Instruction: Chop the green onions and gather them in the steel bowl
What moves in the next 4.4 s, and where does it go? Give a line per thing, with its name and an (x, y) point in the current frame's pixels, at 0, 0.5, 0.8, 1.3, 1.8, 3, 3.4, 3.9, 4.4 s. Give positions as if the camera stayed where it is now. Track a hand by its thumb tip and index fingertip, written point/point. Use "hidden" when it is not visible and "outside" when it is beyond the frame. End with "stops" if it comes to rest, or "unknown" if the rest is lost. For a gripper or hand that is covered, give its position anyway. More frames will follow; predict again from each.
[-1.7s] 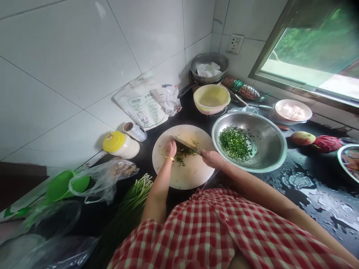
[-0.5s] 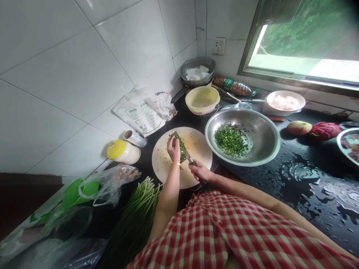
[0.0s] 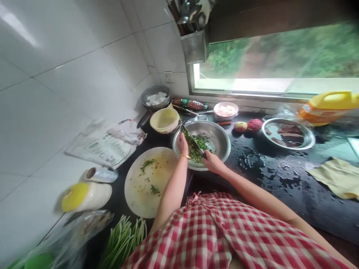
steel cleaver: (195, 143) (215, 142) (223, 143) (227, 151) (216, 140) (154, 169) (143, 169) (154, 190) (157, 169)
small pile of chopped green onion: (149, 171) (149, 171) (149, 171) (149, 171) (149, 171) (149, 171) (149, 171) (152, 193) (152, 191)
left hand: (182, 135)/(182, 132) (210, 136)/(210, 136) (206, 138)/(205, 137) (204, 129)/(204, 128) unknown
right hand: (202, 160)/(204, 159) (218, 159)/(217, 158) (228, 161)/(227, 159) (243, 174)/(241, 171) (225, 168)/(225, 164) (171, 173)/(168, 169) (159, 171)/(157, 169) (174, 184)/(171, 182) (172, 176)/(169, 173)

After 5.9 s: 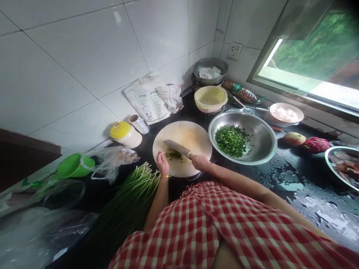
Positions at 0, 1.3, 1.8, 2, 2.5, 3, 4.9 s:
steel cleaver: (179, 149) (193, 149) (173, 153) (174, 145) (267, 126) (277, 139) hidden
small pile of chopped green onion: (174, 155) (176, 155) (201, 147) (212, 143) (242, 132) hidden hidden
left hand: (161, 155)/(164, 153) (169, 150)/(168, 147) (171, 151)/(167, 147) (174, 144)/(170, 139) (240, 125)/(240, 128) (257, 112)/(254, 115) (238, 125)/(241, 120)
right hand: (194, 161)/(191, 157) (204, 162)/(205, 162) (181, 171)/(182, 171) (184, 165)/(185, 165) (257, 153)/(257, 153) (281, 170)/(278, 169) unknown

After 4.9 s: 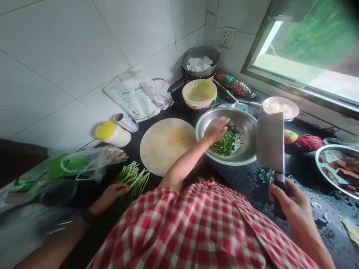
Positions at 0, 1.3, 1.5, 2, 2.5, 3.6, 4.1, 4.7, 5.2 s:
steel cleaver: hidden (185, 147) (185, 145) (164, 166) (182, 140) (304, 140) (300, 150) (184, 147) (179, 145)
left hand: (223, 125)/(226, 119) (159, 170)/(161, 162) (153, 170)/(151, 162) (162, 172)/(152, 168) (175, 151)/(165, 141) (235, 116)/(239, 114) (229, 129)/(231, 129) (155, 178)/(158, 175) (143, 190)/(142, 185)

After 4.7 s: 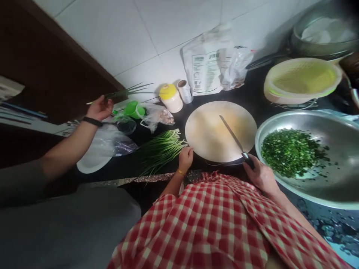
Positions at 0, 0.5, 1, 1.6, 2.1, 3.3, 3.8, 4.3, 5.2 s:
steel cleaver: (234, 137) (226, 132) (225, 130) (226, 131) (227, 131) (243, 142) (260, 154) (241, 140) (232, 133)
small bunch of green onions: hidden (165, 151) (164, 149) (163, 150) (146, 147) hidden hidden hidden (190, 132)
left hand: (191, 150)/(194, 149) (176, 154)/(176, 149) (180, 153)/(178, 148) (178, 154)/(178, 154) (140, 131)/(141, 131) unknown
right hand: (243, 164)/(244, 156) (233, 151)/(235, 146) (233, 150)/(236, 145) (233, 150)/(235, 145) (233, 151)/(236, 146) (242, 163)/(244, 156) (253, 165)/(247, 160) (245, 163)/(248, 155) (237, 150)/(237, 149)

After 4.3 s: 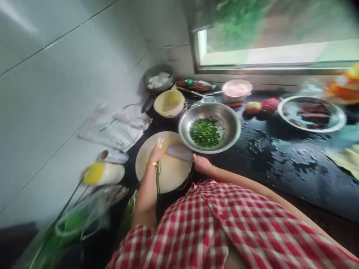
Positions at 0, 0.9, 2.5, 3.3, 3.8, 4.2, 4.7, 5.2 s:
steel cleaver: (181, 152) (172, 155) (168, 155) (164, 157) stops
right hand: (197, 163)/(194, 156) (184, 162)/(185, 161) (180, 160)/(180, 160) (176, 161)/(175, 160) stops

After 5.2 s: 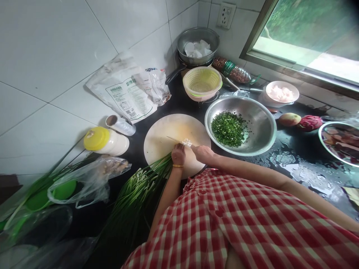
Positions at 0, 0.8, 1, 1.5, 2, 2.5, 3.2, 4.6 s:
small bunch of green onions: (162, 165) (162, 164) (162, 165) (161, 166) (161, 168) (161, 168) (160, 169) (151, 177)
left hand: (184, 146)/(185, 145) (183, 146)/(184, 146) (183, 146)/(183, 147) (183, 149)/(184, 146) (183, 148)/(184, 148) (182, 149)/(184, 148) (182, 149)/(184, 149) (180, 159)/(169, 151)

